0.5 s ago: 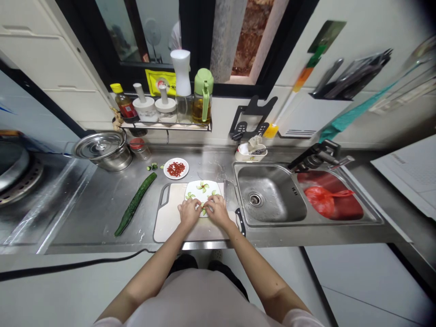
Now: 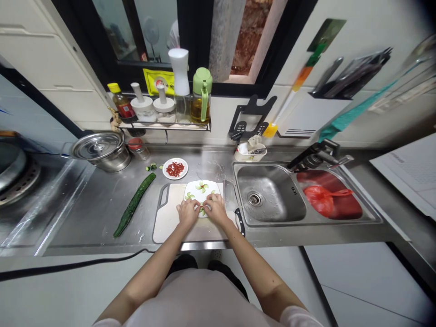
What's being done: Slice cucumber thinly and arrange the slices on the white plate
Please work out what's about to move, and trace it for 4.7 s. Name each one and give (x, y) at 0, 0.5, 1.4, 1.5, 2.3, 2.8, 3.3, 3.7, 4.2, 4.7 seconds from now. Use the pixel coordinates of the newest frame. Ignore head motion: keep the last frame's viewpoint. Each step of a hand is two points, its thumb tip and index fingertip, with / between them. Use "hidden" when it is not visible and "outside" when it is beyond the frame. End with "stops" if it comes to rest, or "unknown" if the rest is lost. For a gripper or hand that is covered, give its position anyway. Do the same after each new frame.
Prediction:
left hand: (199, 206)/(199, 206) (199, 207)/(200, 207) (200, 206)/(199, 207) (200, 207)/(200, 207) (200, 207)/(200, 206) (200, 207)/(199, 206) (196, 205)/(197, 205) (189, 206)/(191, 205) (187, 207)/(190, 206) (182, 207)/(185, 206)
right hand: (204, 206)/(203, 207) (203, 206)/(202, 207) (204, 207)/(204, 209) (204, 207)/(204, 210) (206, 206)/(205, 207) (203, 207)/(204, 208) (210, 202)/(209, 203) (211, 194)/(210, 197) (187, 172)/(185, 173) (178, 169)/(178, 169)

